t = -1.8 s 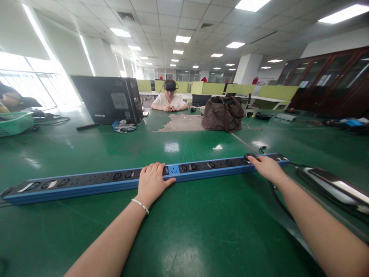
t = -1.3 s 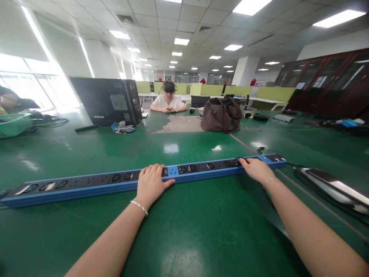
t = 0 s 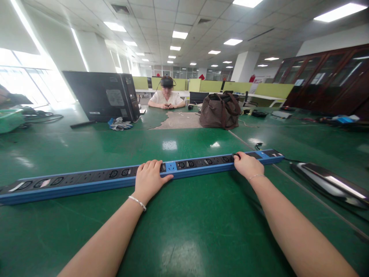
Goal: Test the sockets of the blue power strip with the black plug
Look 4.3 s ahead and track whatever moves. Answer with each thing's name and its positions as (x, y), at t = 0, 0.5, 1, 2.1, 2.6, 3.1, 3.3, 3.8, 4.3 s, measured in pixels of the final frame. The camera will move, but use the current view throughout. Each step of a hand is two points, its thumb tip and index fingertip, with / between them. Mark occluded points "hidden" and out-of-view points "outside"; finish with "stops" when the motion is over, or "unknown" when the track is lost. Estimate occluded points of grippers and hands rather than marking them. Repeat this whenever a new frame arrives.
black plug with cord: (236, 156) (236, 157) (237, 156) (244, 151) (240, 150) (208, 157) (205, 159) (202, 157) (200, 158)
right hand: (236, 156)/(236, 156) (235, 157)/(236, 156) (236, 156)/(237, 155) (246, 149)/(245, 155) (242, 148)/(242, 157) (211, 154)/(213, 166) (206, 157)/(208, 167) (201, 158)/(204, 156) (199, 159)/(201, 158)

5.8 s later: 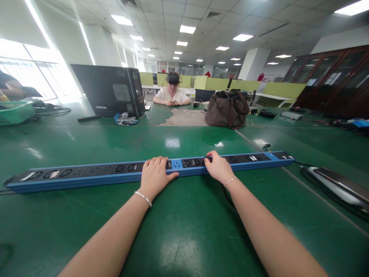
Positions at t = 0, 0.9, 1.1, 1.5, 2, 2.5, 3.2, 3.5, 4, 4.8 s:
black plug with cord: (208, 158) (209, 159) (209, 159) (208, 159) (209, 160) (209, 159) (209, 159) (231, 137) (243, 152) (245, 155)
right hand: (207, 159)/(208, 157) (207, 159)/(207, 156) (207, 159)/(212, 160) (207, 160)/(211, 171) (207, 160)/(211, 171) (205, 161)/(204, 157) (207, 160)/(204, 157) (230, 139)/(227, 134) (245, 151)/(246, 151) (243, 156)/(243, 155)

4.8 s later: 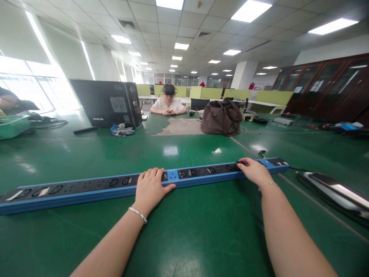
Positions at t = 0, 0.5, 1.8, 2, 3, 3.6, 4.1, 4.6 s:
black plug with cord: (241, 163) (240, 163) (239, 164) (238, 163) (240, 164) (262, 156) (266, 160) (264, 160)
right hand: (239, 164)/(239, 163) (237, 163)/(239, 164) (237, 163)/(237, 164) (237, 162)/(235, 159) (235, 164)/(243, 172) (260, 156)/(262, 166) (266, 159)/(269, 161) (263, 159)/(266, 160)

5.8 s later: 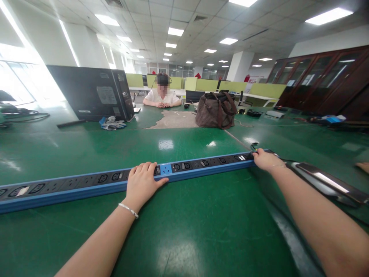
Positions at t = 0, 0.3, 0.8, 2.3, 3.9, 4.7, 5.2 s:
black plug with cord: (254, 153) (255, 154) (254, 154) (255, 155) (262, 154) stops
right hand: (253, 153)/(256, 156) (253, 153)/(256, 157) (254, 153)/(256, 157) (253, 155)/(255, 159) (264, 152)/(266, 156) (261, 153)/(263, 156) (260, 152)/(264, 157)

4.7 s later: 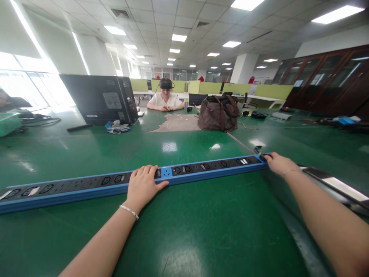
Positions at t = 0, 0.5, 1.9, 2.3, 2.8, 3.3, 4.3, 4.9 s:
black plug with cord: (265, 156) (264, 156) (265, 156) (265, 157) (265, 156) (268, 155) (237, 159) (237, 160)
right hand: (265, 155)/(268, 159) (264, 155)/(268, 160) (263, 155)/(268, 159) (262, 156)/(267, 160) (264, 154)/(270, 160) (269, 152)/(271, 160) (236, 159)/(235, 156) (238, 158)/(236, 158)

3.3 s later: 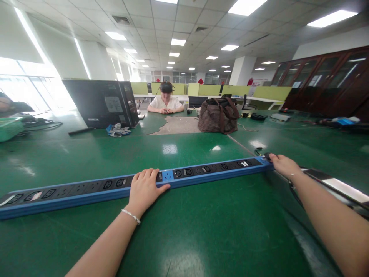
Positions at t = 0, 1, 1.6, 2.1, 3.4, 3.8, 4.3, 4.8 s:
black plug with cord: (269, 157) (238, 161) (237, 162) stops
right hand: (269, 154)/(272, 161) (236, 161)/(236, 158) (238, 160)/(237, 160) (235, 161)/(233, 160) (235, 162)/(233, 160) (238, 169)/(234, 159) (240, 169)/(235, 159) (242, 168)/(234, 159)

